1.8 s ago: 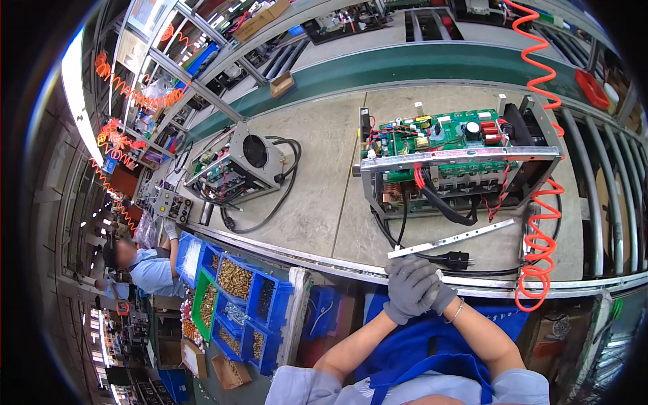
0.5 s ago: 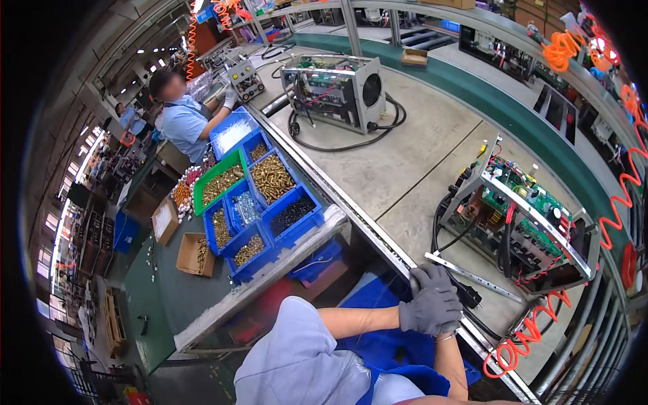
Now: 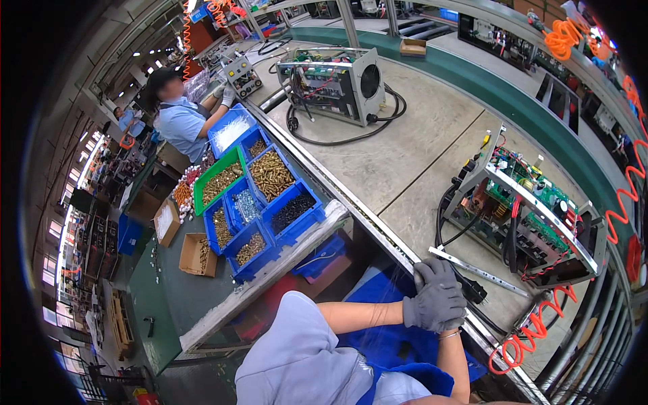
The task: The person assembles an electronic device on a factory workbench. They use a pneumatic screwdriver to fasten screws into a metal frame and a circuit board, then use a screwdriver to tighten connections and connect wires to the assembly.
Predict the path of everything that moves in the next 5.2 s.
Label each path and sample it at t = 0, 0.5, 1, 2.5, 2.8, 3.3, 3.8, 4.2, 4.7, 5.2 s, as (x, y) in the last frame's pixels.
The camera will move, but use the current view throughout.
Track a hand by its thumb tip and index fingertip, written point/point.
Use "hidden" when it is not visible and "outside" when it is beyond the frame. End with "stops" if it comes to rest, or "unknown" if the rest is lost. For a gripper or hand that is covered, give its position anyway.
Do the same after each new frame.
open metal chassis with green circuit board: (526, 217) (526, 217) (526, 217) (526, 217) (526, 217) (526, 217) (537, 202) (538, 196) (534, 202) (534, 200)
left hand: (460, 310)/(467, 303) (460, 312)/(463, 307) (455, 307)/(455, 303) (454, 310)/(459, 302) (450, 319)/(458, 309) (450, 221)/(433, 185) (491, 136)/(487, 131) (503, 112)/(488, 117) (523, 118)/(497, 108) (519, 121)/(496, 113)
right hand: (417, 274)/(419, 266) (414, 275)/(416, 267) (414, 275)/(416, 267) (416, 275)/(418, 267) (416, 276)/(418, 268) (463, 292)/(470, 280) (585, 255)/(588, 253) (555, 246)/(579, 240) (529, 179)/(546, 139) (521, 184)/(540, 138)

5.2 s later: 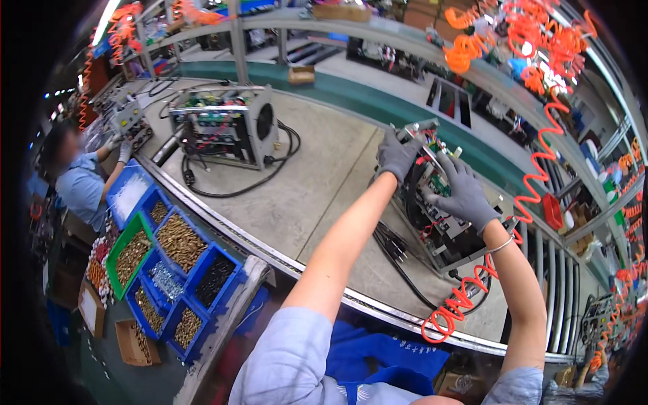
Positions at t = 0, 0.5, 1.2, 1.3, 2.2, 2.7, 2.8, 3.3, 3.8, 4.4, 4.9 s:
open metal chassis with green circuit board: (442, 202) (442, 198) (430, 191) (433, 191) (438, 191) (438, 190) (438, 190) (436, 191) (436, 198) stops
left hand: (419, 137)/(394, 132) (409, 337)/(409, 310) (399, 338)/(409, 322) (399, 338)/(410, 322) (399, 339)/(411, 324) (399, 340)/(411, 325) (399, 339)/(411, 325) (399, 341)/(411, 325) (398, 340)/(409, 326) (400, 342)/(408, 329) (403, 343)/(413, 330)
right hand: (430, 197)/(443, 151) (507, 218)/(495, 222) (504, 219)/(498, 223) (504, 218)/(498, 222) (509, 219)/(501, 224) (509, 220)/(502, 226) (510, 220)/(501, 225) (510, 221)/(501, 226) (511, 223)/(500, 230) (515, 224)/(502, 235) (515, 228)/(499, 236)

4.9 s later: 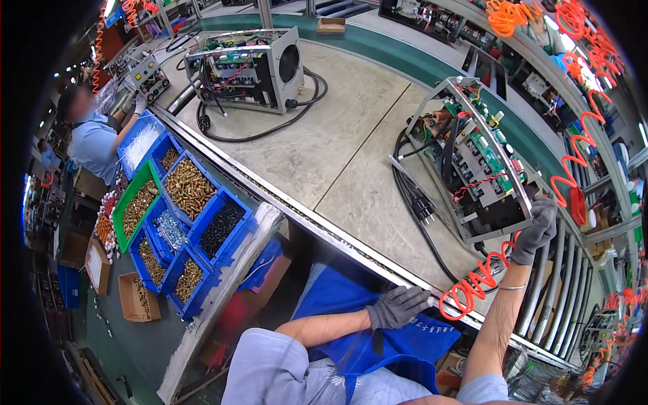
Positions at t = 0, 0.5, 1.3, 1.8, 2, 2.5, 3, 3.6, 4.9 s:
open metal chassis with green circuit board: (474, 162) (472, 163) (470, 164) (470, 163) (468, 160) (467, 170) (457, 173) (457, 176) (447, 167)
left hand: (416, 315)/(428, 301) (417, 316)/(429, 302) (414, 317)/(427, 301) (451, 232)/(441, 184) (436, 93)/(424, 90) (406, 118)/(407, 123) (401, 158)/(394, 146) (324, 108)/(303, 82) (182, 185)/(185, 179)
right hand: (551, 209)/(532, 214) (552, 210)/(532, 214) (549, 211)/(531, 215) (541, 208)/(531, 208) (535, 202)/(531, 194) (549, 205)/(547, 190) (550, 206)/(546, 188) (546, 206)/(541, 188) (543, 197)/(540, 182)

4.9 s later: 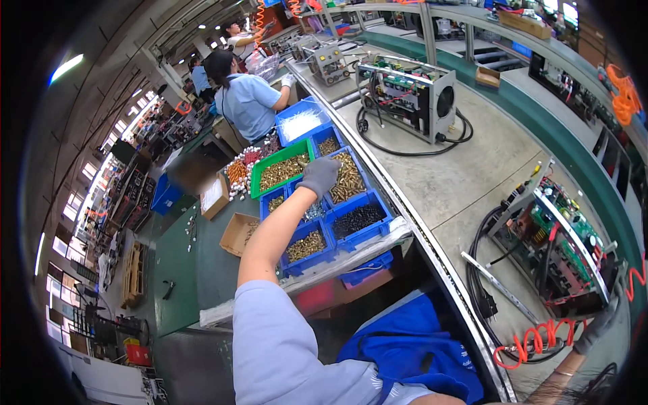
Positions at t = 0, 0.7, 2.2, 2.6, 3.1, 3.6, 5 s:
open metal chassis with green circuit board: (555, 246) (557, 228) stops
left hand: (336, 167)/(340, 164) (349, 154)/(355, 152) (487, 285)/(488, 301) (481, 286)/(466, 297) (484, 287)/(471, 301) (544, 279)/(539, 272) (583, 271)/(588, 255)
right hand: (617, 300)/(620, 284) (600, 287)/(610, 278) (485, 305)/(493, 290) (478, 306)/(484, 299) (485, 309)/(491, 309) (582, 284)/(589, 280) (591, 275)/(602, 271)

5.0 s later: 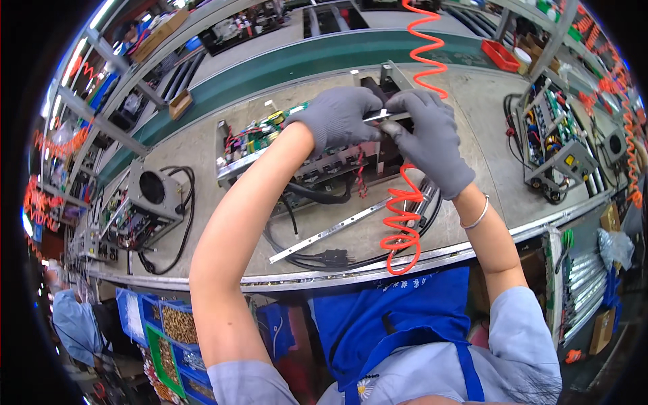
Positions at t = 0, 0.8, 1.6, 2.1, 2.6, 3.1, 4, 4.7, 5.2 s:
small brass screw: hidden hidden (278, 101) (300, 156) (295, 152) (295, 155) hidden hidden hidden
left hand: (381, 133)/(370, 116) (331, 225)/(325, 185) (284, 170)/(280, 143) (284, 170)/(281, 144) (287, 171)/(283, 144) (287, 170)/(284, 144) (284, 167)/(282, 143) (279, 171)/(276, 142) (209, 354)/(187, 350)
right hand: (391, 126)/(396, 109) (341, 242)/(341, 229) (281, 112)/(282, 105) (308, 159)/(308, 163) (297, 165)/(307, 157) (295, 166)/(303, 162) (296, 163)/(320, 164) (443, 200)/(431, 186) (432, 206)/(426, 181)

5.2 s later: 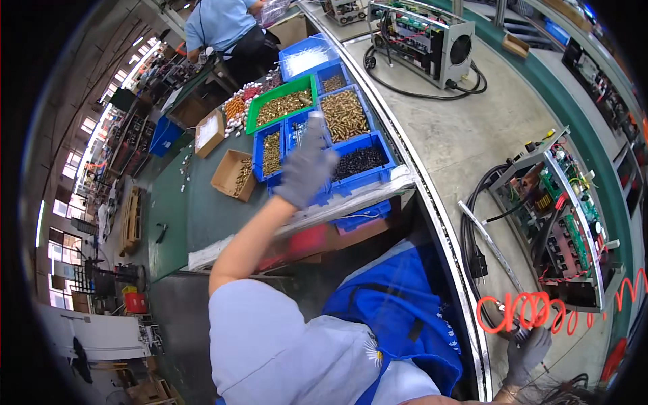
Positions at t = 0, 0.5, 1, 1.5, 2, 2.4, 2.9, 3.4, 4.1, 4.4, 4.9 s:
silver pneumatic screwdriver: (524, 329) (548, 382) (536, 360) (526, 351) (536, 385) outside (580, 392) (584, 395) hidden (641, 278) (642, 257)
small black screw: hidden hidden hidden hidden hidden (521, 295) (553, 276) (575, 268) (570, 204) (565, 177) (564, 168)
left hand: (333, 157)/(328, 130) (336, 170)/(336, 155) (350, 154)/(354, 151) (341, 154)/(348, 146) (440, 179)/(445, 187) (533, 272)/(516, 289) (531, 245)/(524, 268) (554, 246)/(547, 252) (555, 193)/(556, 195) (556, 192)/(555, 195) (558, 189)/(547, 193)
right hand: (519, 334)/(542, 323) (542, 360)/(560, 346) (527, 340)/(548, 335) (513, 335)/(533, 326) (529, 351)/(553, 348) outside (571, 397)/(586, 392) unknown

